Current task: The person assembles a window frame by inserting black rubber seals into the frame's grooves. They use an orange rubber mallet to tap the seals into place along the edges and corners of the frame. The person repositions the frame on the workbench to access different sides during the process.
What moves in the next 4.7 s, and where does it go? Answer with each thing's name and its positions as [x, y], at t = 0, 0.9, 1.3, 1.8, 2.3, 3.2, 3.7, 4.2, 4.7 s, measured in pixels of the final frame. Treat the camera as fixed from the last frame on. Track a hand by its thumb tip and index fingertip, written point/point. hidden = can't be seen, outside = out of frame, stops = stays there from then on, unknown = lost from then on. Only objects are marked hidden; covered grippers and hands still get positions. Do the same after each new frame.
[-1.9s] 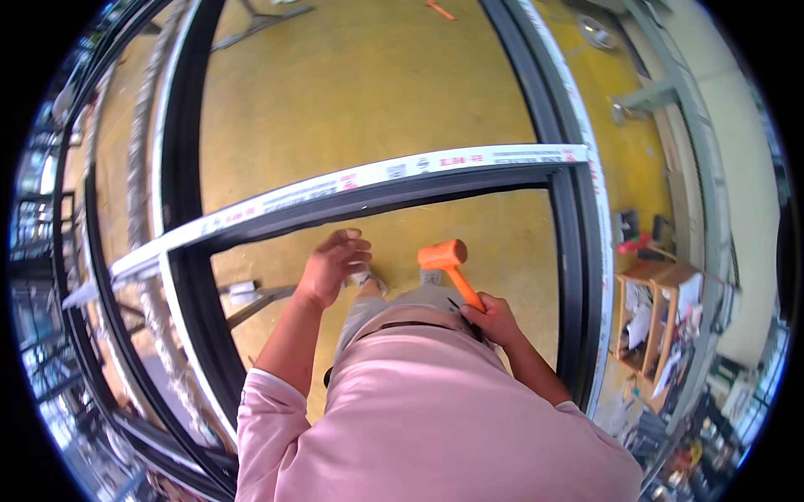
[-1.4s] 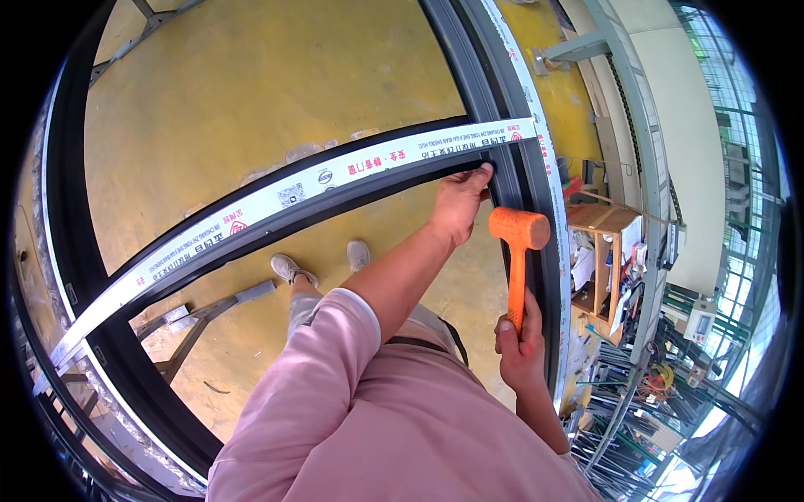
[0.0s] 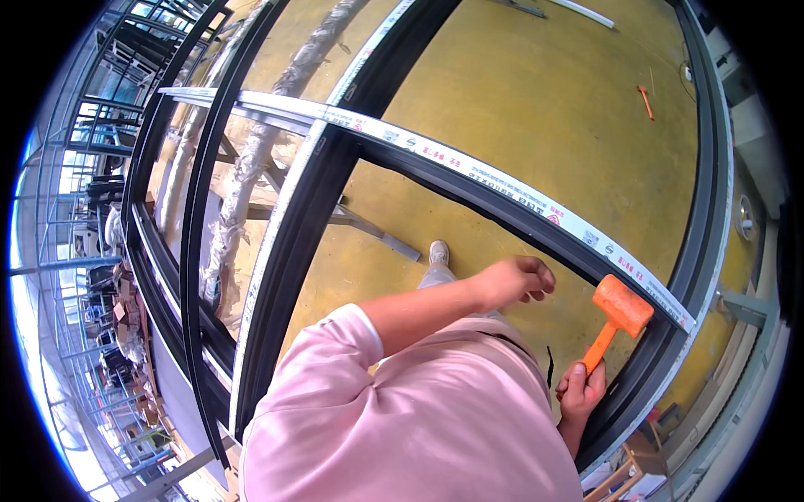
orange rubber mallet: [608, 330] [481, 135] [446, 84] [452, 84] [457, 84] [439, 97] [400, 82] [301, 134] [253, 270]
left hand: [541, 285]/[548, 288] [328, 174]/[353, 179] [345, 155]/[356, 154] [344, 150]/[357, 155] [304, 125]/[318, 132] [351, 142]/[363, 161] [346, 153]/[355, 163] [263, 317]/[261, 313] [252, 394]/[243, 389]
right hand: [581, 366]/[587, 348] [469, 187]/[484, 176] [438, 135]/[457, 132] [444, 136]/[462, 134] [448, 136]/[464, 133] [432, 145]/[449, 138] [411, 127]/[424, 115] [333, 156]/[337, 148] [266, 305]/[274, 284]

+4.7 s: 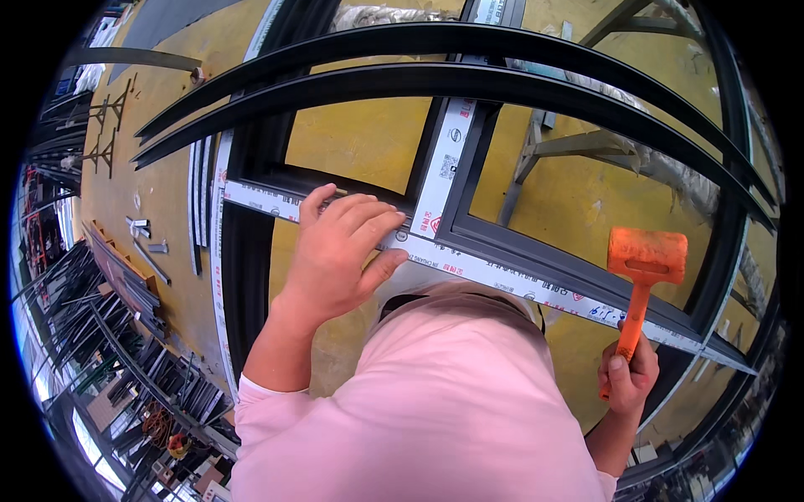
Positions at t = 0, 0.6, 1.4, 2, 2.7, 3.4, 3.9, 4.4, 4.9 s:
orange rubber mallet: [641, 292] [563, 263] [496, 259] [508, 230] [494, 205] [488, 216] [484, 226] [556, 233] [726, 361]
left hand: [397, 248]/[394, 220] [413, 229]/[402, 225] [419, 167]/[419, 158] [423, 205]/[400, 200] [418, 181]/[403, 182] [404, 137]/[395, 144] [402, 132]/[396, 138] [398, 147]/[402, 144] [596, 280]/[597, 274]
right hand: [616, 358]/[619, 321] [540, 339]/[548, 300] [470, 353]/[501, 295] [516, 295]/[523, 252] [494, 228]/[485, 204] [502, 242]/[503, 214] [508, 242]/[505, 222] [549, 297]/[561, 248] [681, 421]/[715, 379]

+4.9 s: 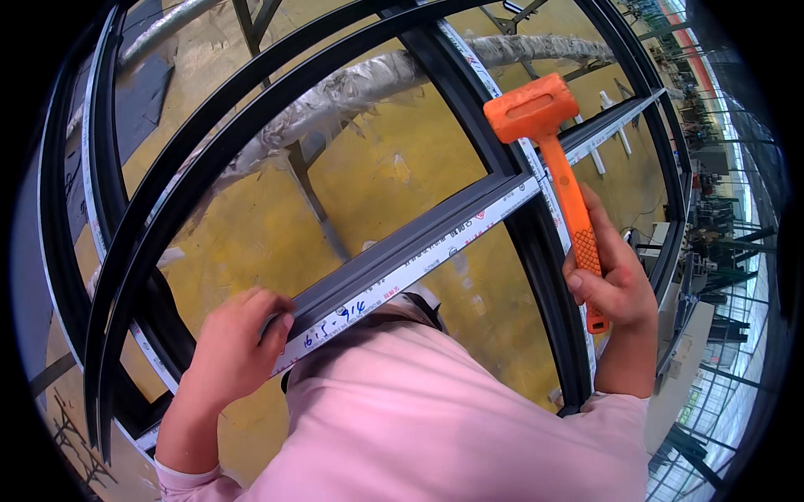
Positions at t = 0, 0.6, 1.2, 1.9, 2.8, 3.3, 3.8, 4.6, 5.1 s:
orange rubber mallet: [555, 161] [539, 110] [566, 104] [549, 102] [536, 93] [541, 93] [542, 233] [363, 346] [317, 368]
left hand: [282, 325]/[283, 315] [459, 196]/[433, 211] [468, 199]/[448, 216] [466, 198]/[447, 206] [476, 174]/[468, 185] [403, 225]/[382, 225] [355, 250]/[336, 246] [253, 360]/[234, 348] [287, 415]/[287, 410]
right hand: [571, 281]/[571, 188] [549, 169]/[545, 156] [548, 147]/[543, 141] [541, 146]/[536, 137] [528, 138]/[526, 141] [530, 132]/[526, 136] [492, 264]/[496, 250] [362, 362]/[363, 362] [325, 381]/[327, 380]

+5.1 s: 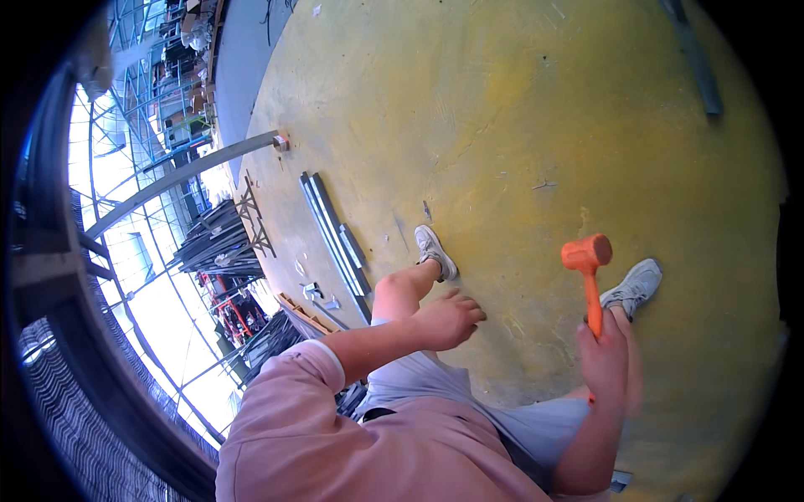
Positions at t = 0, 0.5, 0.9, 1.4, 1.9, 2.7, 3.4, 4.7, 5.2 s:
orange rubber mallet: [590, 282] [530, 293] [337, 257] [269, 205] [197, 93] outside hidden hidden hidden
left hand: [464, 326]/[473, 315] [362, 311]/[365, 302] [363, 297]/[371, 293] [277, 267]/[282, 265] [231, 162]/[235, 160] [195, 2]/[200, 0] unknown
right hand: [585, 323]/[591, 320] [523, 314]/[526, 315] [332, 273]/[343, 269] [269, 212]/[273, 213] [197, 103]/[205, 98] outside unknown

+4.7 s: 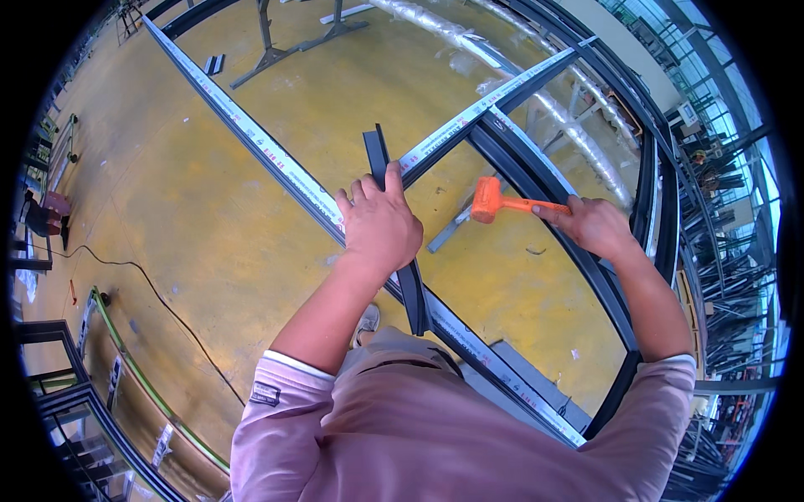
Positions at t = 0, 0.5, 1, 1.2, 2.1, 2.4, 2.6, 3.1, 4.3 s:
orange rubber mallet: [513, 203] [508, 155] [497, 147] [478, 174] [502, 178] [455, 244] [500, 159] [494, 172] [494, 209]
short black seal strip: [397, 232] [354, 190] [354, 184] [353, 183] [353, 181] [350, 184] [357, 187] [353, 189] [441, 171]
left hand: [404, 215]/[385, 162] [363, 185]/[364, 152] [363, 184]/[364, 150] [359, 183]/[360, 149] [360, 182]/[361, 148] [358, 182]/[357, 148] [362, 183]/[363, 151] [362, 183]/[360, 153] [457, 157]/[442, 132]
right hand: [574, 221]/[537, 209] [551, 173]/[526, 159] [540, 168]/[512, 150] [538, 187]/[498, 181] [560, 190]/[521, 180] [518, 219]/[482, 216] [541, 171]/[511, 156] [546, 196]/[514, 179] [464, 256]/[457, 258]

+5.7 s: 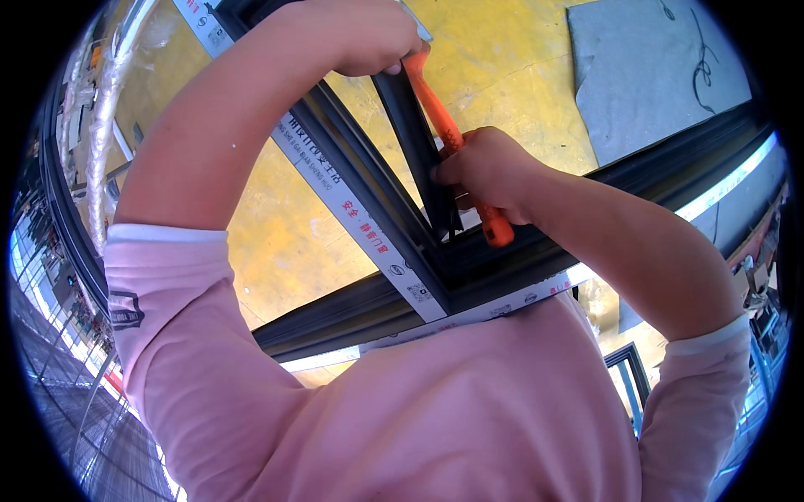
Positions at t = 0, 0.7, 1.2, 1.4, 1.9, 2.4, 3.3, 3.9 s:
orange rubber mallet: [436, 113] [453, 125] [441, 121] [439, 123] [437, 120] [444, 122] [432, 128] [432, 137]
left hand: [391, 66]/[393, 60] [402, 57]/[402, 66] [393, 65]/[386, 74] [389, 67]/[389, 76] [390, 64]/[386, 69] [388, 64]/[380, 67] [364, 79]/[358, 77] [381, 99]/[377, 106]
right hand: [437, 173]/[445, 176] [458, 185]/[458, 182] [454, 182]/[455, 182] [457, 186]/[454, 184] [449, 177]/[456, 182] [451, 177]/[457, 177] [443, 184]/[454, 182] [450, 191]/[459, 187]

